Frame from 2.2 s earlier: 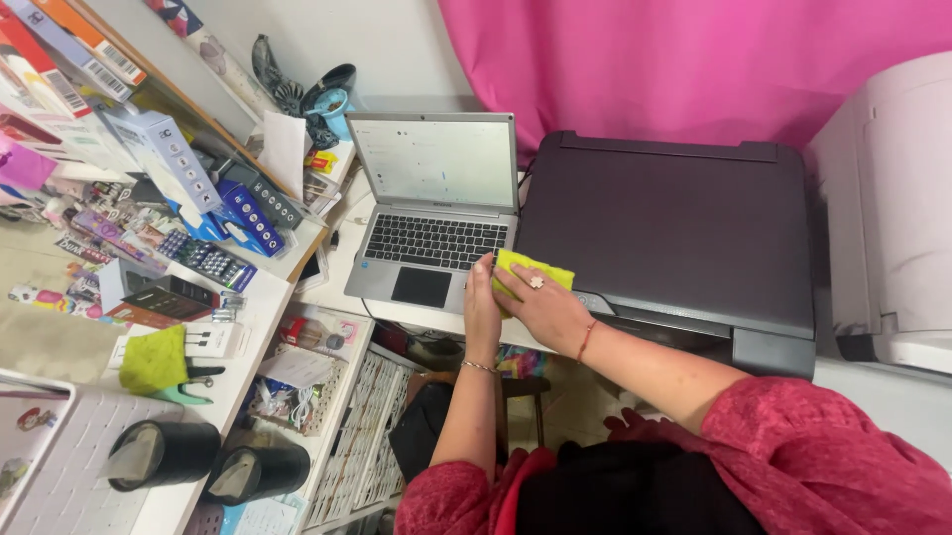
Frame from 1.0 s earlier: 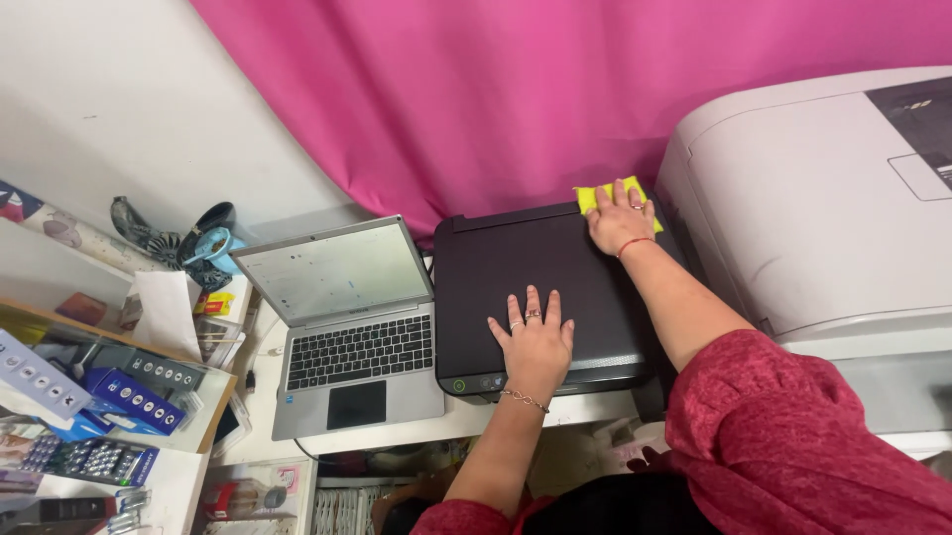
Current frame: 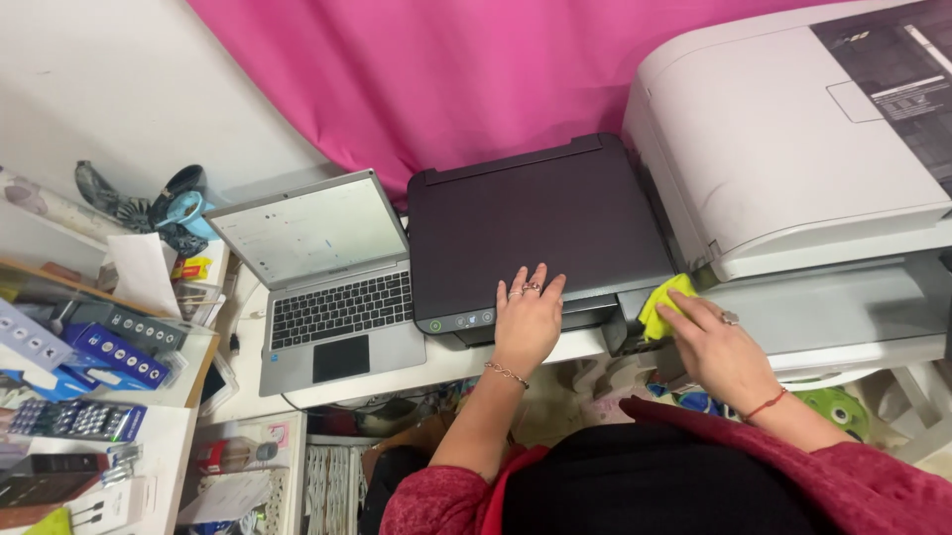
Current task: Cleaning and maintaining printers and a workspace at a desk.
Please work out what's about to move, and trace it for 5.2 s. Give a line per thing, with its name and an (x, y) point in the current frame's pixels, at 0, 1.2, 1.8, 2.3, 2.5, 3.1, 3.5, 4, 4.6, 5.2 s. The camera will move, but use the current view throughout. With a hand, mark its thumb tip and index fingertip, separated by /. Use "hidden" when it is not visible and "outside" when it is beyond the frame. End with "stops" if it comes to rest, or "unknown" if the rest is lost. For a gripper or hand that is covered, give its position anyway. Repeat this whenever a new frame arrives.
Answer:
yellow-green cleaning cloth: (665, 303) (436, 332) (567, 332) (549, 332) (526, 340) (586, 355) (587, 370) (550, 404) (523, 342) (539, 425)
black printer output tray: hidden hidden (527, 333) (527, 333) (527, 333) (537, 337) (544, 351) (544, 382) stops
left hand: (557, 302)/(560, 279) (398, 340)/(407, 325) (507, 347)/(507, 337) (504, 345)/(502, 335) (506, 354)/(506, 342) (515, 335)/(516, 339) (513, 368)/(524, 375) (475, 416)/(513, 427) (500, 405)/(503, 401) (476, 402)/(506, 408)
right hand: (679, 333)/(659, 305) (433, 365)/(416, 361) (550, 355)/(536, 343) (543, 354)/(526, 344) (517, 363)/(502, 354) (595, 381)/(579, 357) (599, 396)/(583, 370) (544, 442)/(527, 398) (501, 361)/(507, 331) (539, 456)/(509, 433)

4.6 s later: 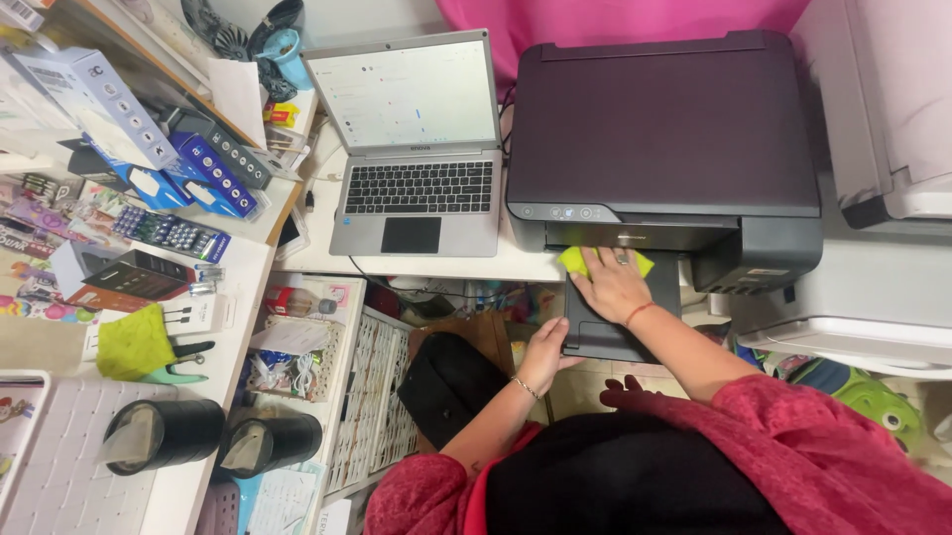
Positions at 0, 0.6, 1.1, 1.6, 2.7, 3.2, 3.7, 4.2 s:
yellow-green cleaning cloth: (601, 263) (608, 341) (662, 309) (654, 293) (644, 340) (655, 343) (614, 340) (652, 349)
left hand: (566, 317)/(565, 316) (543, 309)/(566, 323) (623, 351)/(618, 324) (570, 310)/(568, 300) (569, 312)/(564, 315) (565, 310)/(563, 312) (569, 309)/(561, 311) (573, 310)/(567, 312)
right hand: (574, 276)/(585, 249) (601, 370)/(575, 342) (664, 330)/(653, 304) (646, 324)/(633, 300) (637, 344)/(620, 334) (666, 346)/(662, 339) (615, 362)/(611, 339) (663, 366)/(658, 352)

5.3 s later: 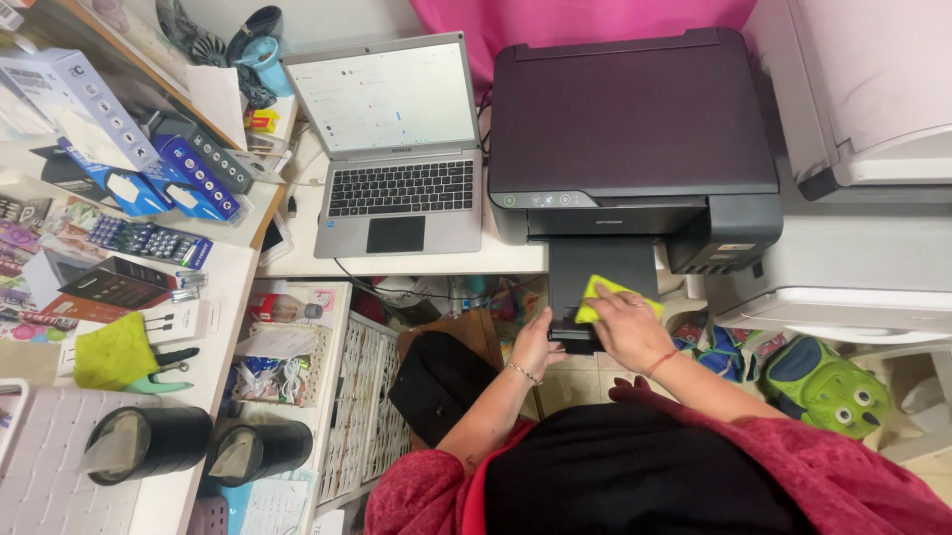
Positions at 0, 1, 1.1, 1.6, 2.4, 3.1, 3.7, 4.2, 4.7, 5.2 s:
yellow-green cleaning cloth: (610, 300) (598, 354) (624, 352) (696, 291) (571, 265) (632, 258) (571, 329) (645, 339) (634, 295) (610, 293)
black printer output tray: (601, 285) (605, 288) (604, 288) (605, 292) (600, 295) (601, 297) (598, 299) (599, 299) (594, 277) (598, 259)
left hand: (547, 305)/(547, 312) (550, 313)/(549, 330) (555, 313)/(550, 330) (575, 347)/(565, 328) (541, 308)/(561, 331) (563, 338)/(546, 341) (540, 313)/(554, 332) (564, 360)/(557, 358) (563, 315)/(545, 321) (563, 286)/(568, 284)
right hand: (596, 323)/(586, 298) (616, 357)/(597, 360) (640, 354)/(630, 358) (711, 300)/(718, 296) (542, 299)/(543, 259) (621, 281)/(620, 253) (565, 370)/(541, 353) (640, 366)/(625, 365) (632, 314)/(621, 312) (615, 311)/(608, 303)

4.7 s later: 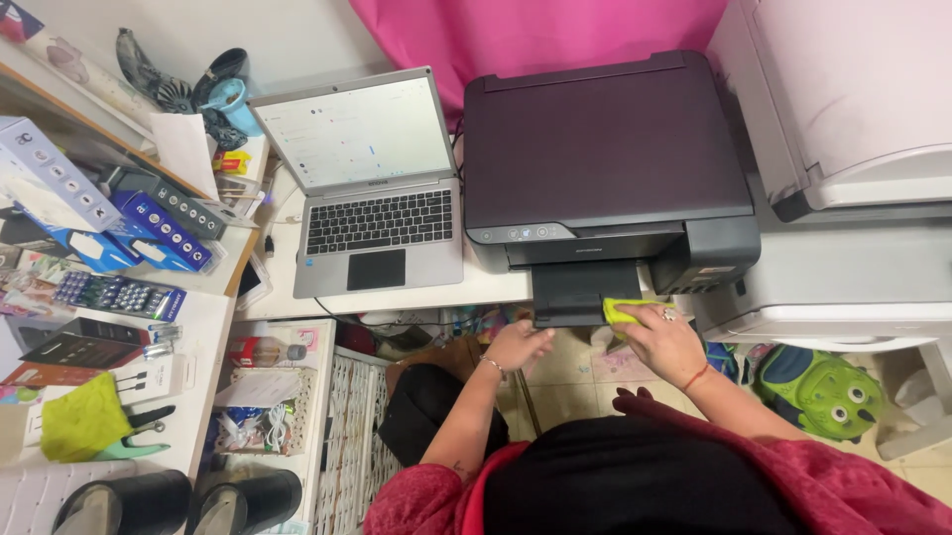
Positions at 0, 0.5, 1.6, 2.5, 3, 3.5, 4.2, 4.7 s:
yellow-green cleaning cloth: (628, 311) (604, 309) (706, 234) (623, 226) (689, 231) (719, 216) (810, 290) (944, 264)
black printer output tray: (586, 293) (590, 274) (598, 251) stops
left hand: (557, 333)/(540, 338) (556, 303)/(560, 300) (572, 262)/(570, 232) (578, 277)/(557, 237) (604, 279)/(588, 240) (640, 283)/(636, 249) (712, 322)/(718, 303) (798, 369)/(803, 360)
right hand: (627, 330)/(615, 328) (609, 326)/(602, 318) (670, 259)/(658, 231) (602, 240)/(588, 224) (682, 261)/(669, 228) (675, 232)/(677, 199) (759, 305)/(757, 279) (884, 257)/(911, 235)

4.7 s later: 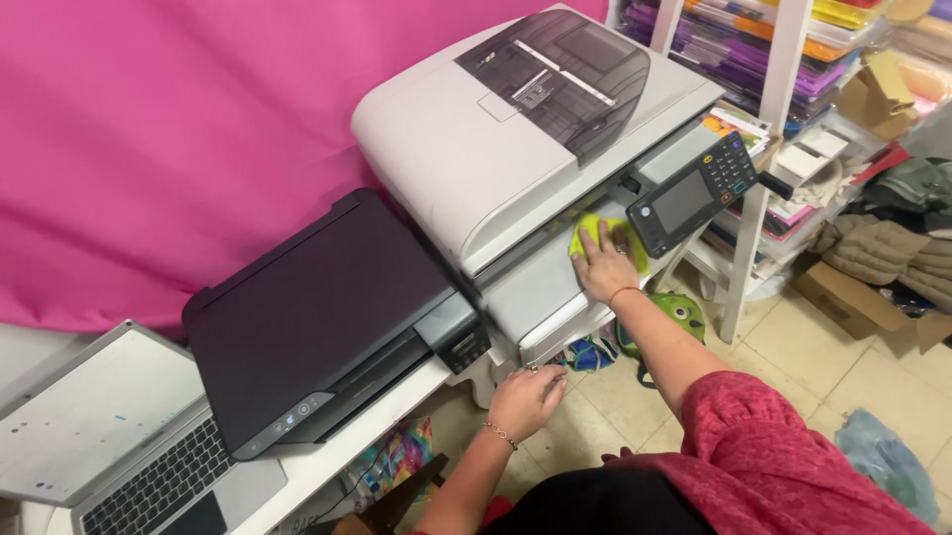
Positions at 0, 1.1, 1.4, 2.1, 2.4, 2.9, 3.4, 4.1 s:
yellow-green cleaning cloth: (607, 241) (581, 234) (553, 287) (529, 300) (584, 301) (573, 227) (463, 148) (490, 191)
left hand: (563, 385)/(565, 373) (563, 345)/(526, 312) (556, 350)/(523, 318) (566, 357)/(504, 310) (574, 363)/(536, 310) (518, 300)/(483, 267) (523, 324)/(521, 309) (403, 318)/(397, 299)
right hand: (575, 257)/(581, 232) (557, 256)/(554, 233) (545, 326)/(522, 306) (522, 341)/(506, 326) (583, 332)/(560, 316) (587, 252)/(577, 216) (432, 190)/(421, 156) (478, 233)/(458, 207)

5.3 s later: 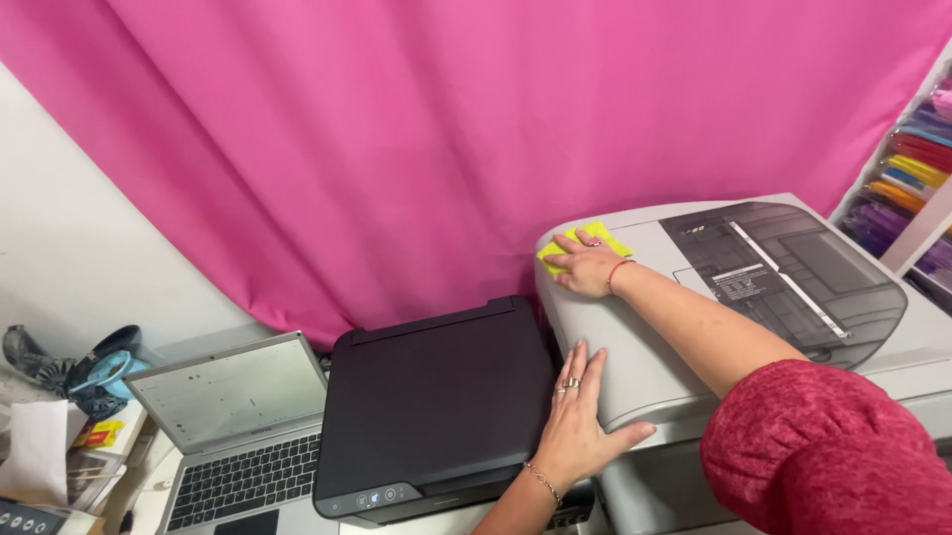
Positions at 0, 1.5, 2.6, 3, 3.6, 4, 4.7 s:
yellow-green cleaning cloth: (582, 247) (693, 239) (768, 319) (778, 318) (771, 306) (671, 313) (596, 309)
light gray document feeder cover: (625, 312) (625, 312) (625, 312) (637, 297) (619, 284) (552, 292) (538, 280)
left hand: (646, 429)/(599, 352) (681, 320)/(643, 285) (725, 338)/(721, 310) (740, 289)/(714, 282) (697, 230)/(675, 233) (564, 265)/(564, 244) (616, 350)/(587, 284)
right hand: (557, 278)/(548, 258) (697, 252)/(690, 250) (806, 331)/(766, 332) (791, 336)/(762, 337) (785, 328)/(753, 313) (694, 334)/(663, 313) (602, 285)/(579, 270)

